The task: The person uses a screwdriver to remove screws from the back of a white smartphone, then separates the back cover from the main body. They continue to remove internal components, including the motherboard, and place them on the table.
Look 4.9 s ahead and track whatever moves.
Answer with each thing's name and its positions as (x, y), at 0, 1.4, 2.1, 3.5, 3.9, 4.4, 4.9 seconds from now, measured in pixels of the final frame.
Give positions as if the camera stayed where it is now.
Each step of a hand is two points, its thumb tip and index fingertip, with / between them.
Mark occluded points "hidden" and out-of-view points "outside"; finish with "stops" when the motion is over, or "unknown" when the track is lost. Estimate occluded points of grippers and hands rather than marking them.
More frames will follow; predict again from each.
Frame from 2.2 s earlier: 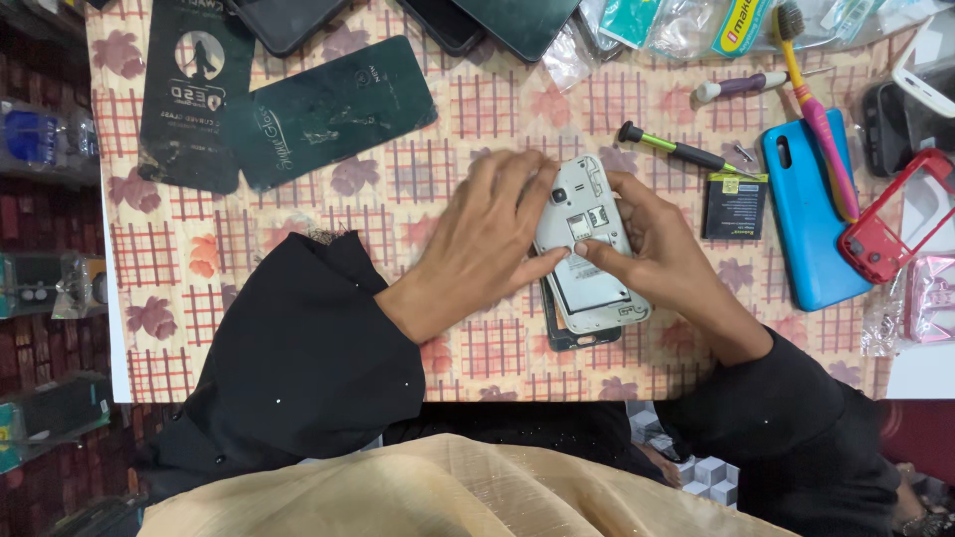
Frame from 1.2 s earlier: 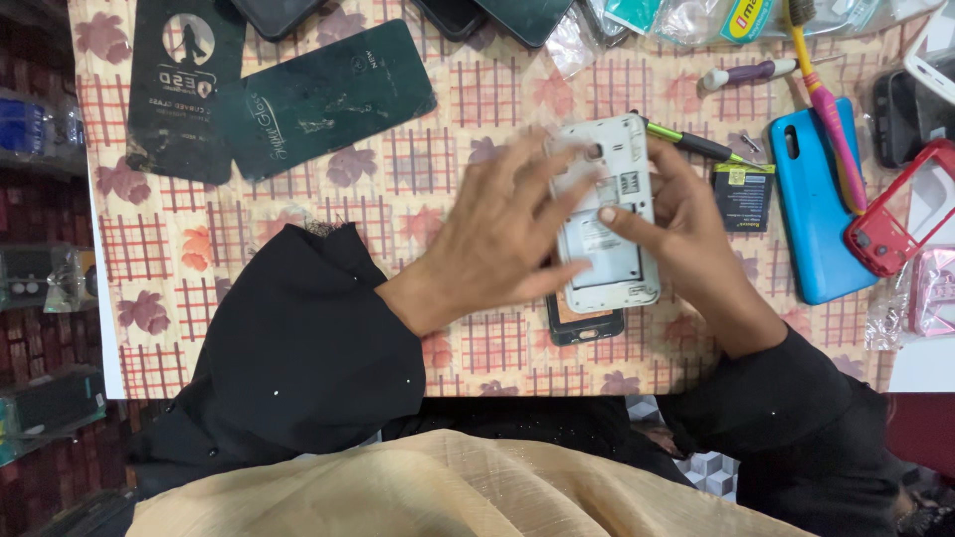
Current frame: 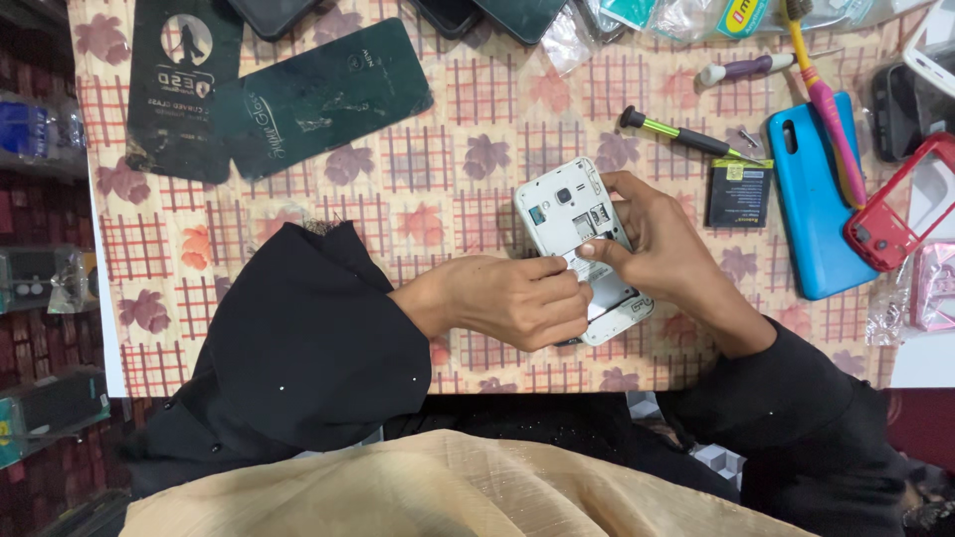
white phone back frame: (582, 251) (564, 243) stops
green and black screwdriver: (683, 136) (720, 132) (613, 322) (605, 352) (606, 356) (609, 348) (607, 346)
black phone chassis with silver plate: (588, 268) (570, 260) stops
left hand: (572, 314)/(565, 301) (540, 292)/(539, 300) (534, 295)/(534, 294) (530, 292)/(537, 295) stops
right hand: (581, 249)/(583, 185) (689, 196)/(775, 116) (665, 323)/(600, 329) (653, 387)/(620, 344) (641, 391)/(630, 358) (610, 378)/(637, 365) (617, 385)/(639, 356)

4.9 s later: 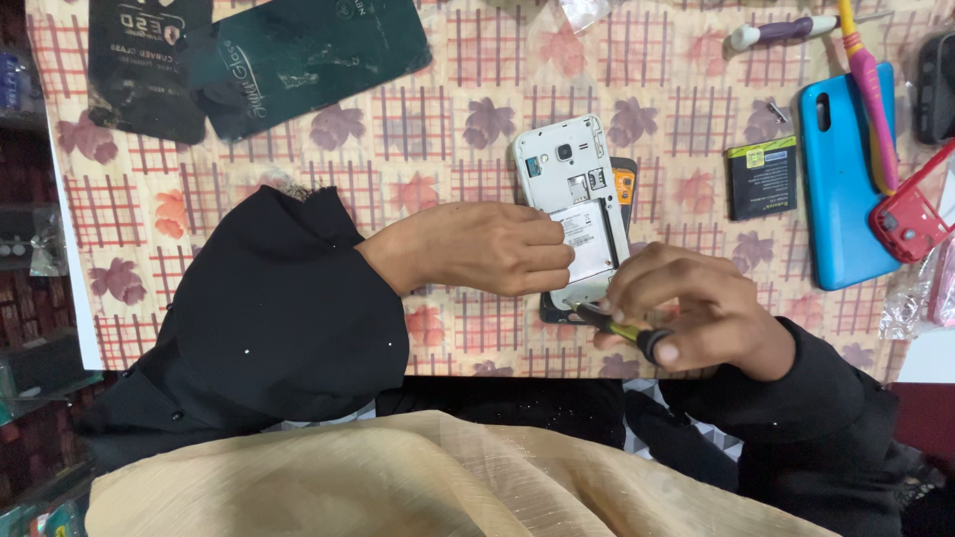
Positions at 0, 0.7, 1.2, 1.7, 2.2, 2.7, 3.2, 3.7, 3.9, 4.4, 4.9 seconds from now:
green and black screwdriver: (616, 327) (622, 320) (632, 323) (608, 332) (632, 317) (673, 288) (661, 302) (657, 311) (667, 309) (643, 308) (669, 306)
right hand: (624, 368)/(652, 341) (630, 346)/(655, 331) (631, 347)/(640, 336) (637, 354)/(624, 313) (629, 331)/(654, 305) (655, 306)/(727, 276) (667, 315)/(702, 308) (694, 346)/(703, 330) (694, 326)/(710, 325) (666, 325)/(683, 312) (658, 320)/(706, 301)

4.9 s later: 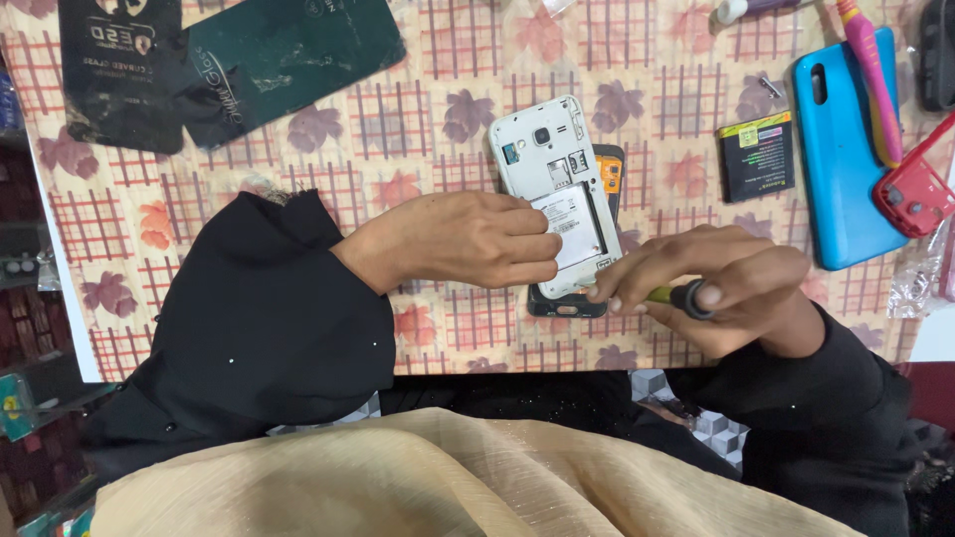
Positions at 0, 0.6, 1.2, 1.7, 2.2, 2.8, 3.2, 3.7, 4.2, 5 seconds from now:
green and black screwdriver: (657, 294) (643, 302) (635, 312) (633, 320) (635, 310) (711, 285) (679, 266) (671, 264) (666, 282) (689, 264)
right hand: (648, 308)/(692, 287) (648, 305)/(682, 297) (654, 353)/(665, 330) (655, 359)/(636, 329) (651, 340)/(667, 318) (672, 305)/(745, 280) (665, 281)/(731, 257) (660, 286)/(721, 263) (694, 317)/(710, 297) (701, 300)/(748, 264)

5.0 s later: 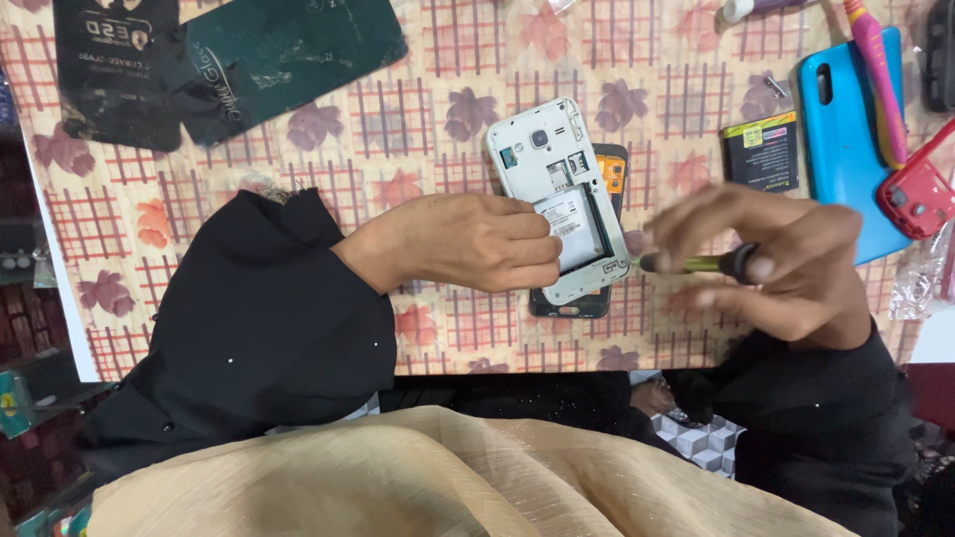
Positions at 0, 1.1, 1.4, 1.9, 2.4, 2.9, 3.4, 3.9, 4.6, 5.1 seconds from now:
white phone back frame: (558, 198) (573, 236) (574, 234) (572, 243) (580, 252) (437, 161) (422, 152) stops
green and black screwdriver: (692, 264) (731, 153) (700, 174) (741, 132) (676, 131) (672, 143) (719, 118) stops
black phone chassis with silver plate: (566, 216) (583, 259) (574, 252) (569, 258) (566, 251) (566, 251) (567, 245) (573, 247) (586, 258) (586, 261)
blue phone motherboard: hidden hidden hidden hidden hidden (561, 204) (561, 204) (571, 213) (594, 224) (594, 228)
left hand: (533, 250)/(528, 259) (568, 268)/(566, 260) (553, 247)/(553, 133) (552, 244)/(551, 169) (545, 247)/(534, 178) (415, 158)/(394, 102) (546, 253)/(528, 142) (546, 266)/(548, 167) (573, 251)/(594, 177) (571, 256)/(592, 182)
right hand: (703, 301)/(751, 264) (684, 165)/(826, 130) (662, 175)/(781, 152) (732, 137)/(757, 132) (658, 151)/(627, 131) (636, 177)/(623, 141) (597, 200)/(596, 127) (596, 194)/(601, 155) (639, 194)/(621, 166) (639, 195)/(638, 172)

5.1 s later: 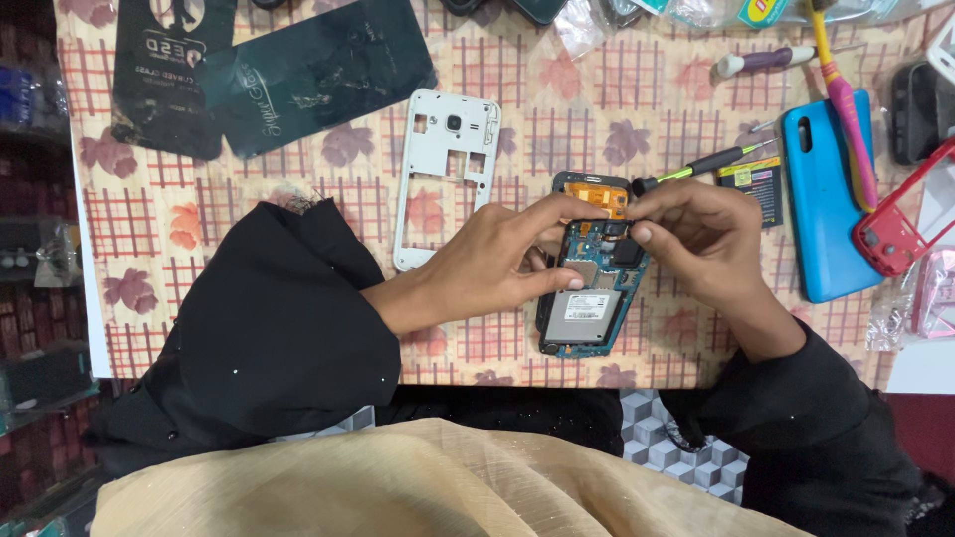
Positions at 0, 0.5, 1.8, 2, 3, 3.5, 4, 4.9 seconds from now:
green and black screwdriver: (701, 167) (689, 177) (715, 176) (654, 211) (726, 166) stops
black phone chassis with silver plate: (592, 286) (521, 175) (542, 204) (575, 258) (595, 271) (596, 288) (605, 279) (596, 254)
blue phone motherboard: (598, 257) (522, 132) (537, 158) (580, 220) (599, 240) (597, 257) (612, 247) (602, 220)
small blue circuit board: (582, 349) (524, 273) (559, 290) (569, 333) (588, 337) (593, 351) (586, 341) (570, 327)
left hand: (577, 282)/(599, 215) (500, 144)/(511, 101) (528, 160)/(528, 92) (563, 228)/(575, 162) (566, 239)/(566, 225) (574, 251)/(576, 239) (573, 248)/(579, 239) (576, 265)/(561, 274)
right hand: (640, 229)/(639, 208) (663, 177)/(668, 160) (701, 185)/(724, 175) (667, 275)/(678, 209) (638, 226)/(664, 182) (589, 251)/(588, 226) (636, 230)/(657, 175) (634, 219)/(672, 179)

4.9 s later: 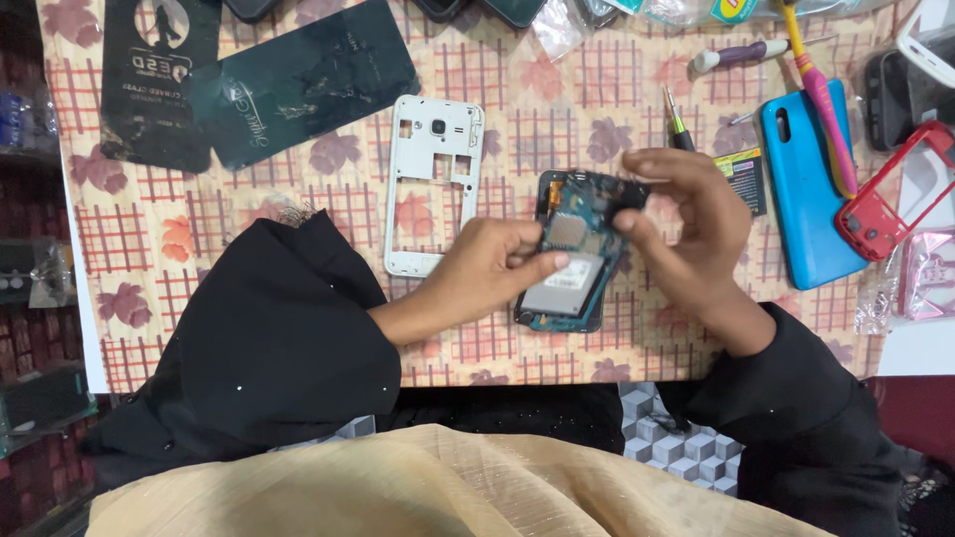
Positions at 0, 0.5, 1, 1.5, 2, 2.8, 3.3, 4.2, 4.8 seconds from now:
black phone chassis with silver plate: (580, 251) (560, 215) (558, 229) (559, 225) (555, 215) (555, 217) (571, 243) (571, 277) (571, 259)
blue phone motherboard: (586, 218) (557, 178) (553, 186) (552, 182) (550, 178) (548, 180) (571, 206) (570, 240) (654, 225)
small blue circuit board: (560, 324) (571, 317) (582, 310) (578, 306) (574, 294) (573, 296) (653, 263) stops
left hand: (563, 263)/(550, 272) (549, 231)/(555, 229) (550, 240)/(555, 231) (552, 239)/(557, 228) (549, 238)/(546, 234) (548, 237)/(549, 226) (556, 256)/(557, 233) (560, 286)/(560, 246) (560, 274)/(562, 211)
right hand: (617, 216)/(652, 175) (558, 310)/(555, 281) (573, 319)/(571, 302) (576, 325)/(570, 300) (570, 298)/(569, 282) (593, 301)/(583, 285) (654, 288)/(651, 242) (592, 261)/(600, 231) (674, 231)/(687, 230)

